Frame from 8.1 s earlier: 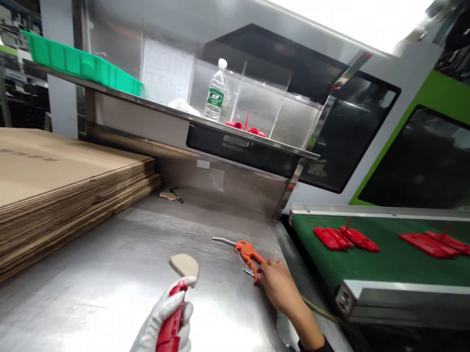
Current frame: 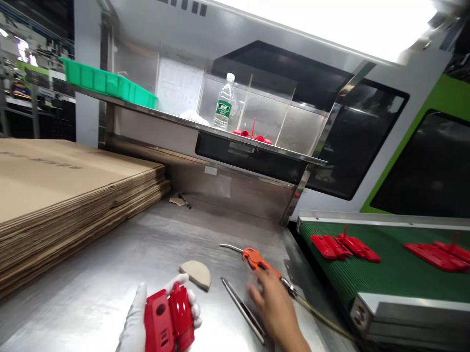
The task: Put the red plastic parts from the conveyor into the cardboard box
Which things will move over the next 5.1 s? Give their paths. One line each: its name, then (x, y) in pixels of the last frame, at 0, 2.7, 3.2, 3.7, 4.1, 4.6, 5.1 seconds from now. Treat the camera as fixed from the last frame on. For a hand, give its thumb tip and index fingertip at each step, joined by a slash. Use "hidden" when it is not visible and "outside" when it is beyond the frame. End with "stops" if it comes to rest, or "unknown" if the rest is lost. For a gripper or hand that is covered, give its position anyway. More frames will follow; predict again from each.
red plastic molded part: (169, 319) outside outside hidden hidden hidden hidden
left hand: (166, 285)/(180, 281) outside outside (140, 235)/(144, 244) (161, 207)/(162, 200) (174, 206)/(173, 203) (175, 207)/(174, 203)

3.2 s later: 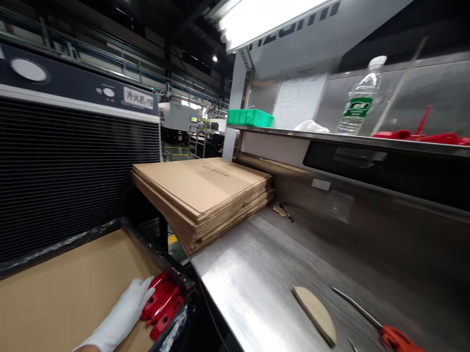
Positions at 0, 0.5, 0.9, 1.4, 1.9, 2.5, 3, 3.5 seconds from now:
black pen: (287, 212) (287, 212) (285, 208) (285, 208) (288, 204) stops
left hand: (155, 285)/(156, 291) (261, 232)/(261, 240) (269, 209)/(269, 203) (279, 211)/(277, 208) stops

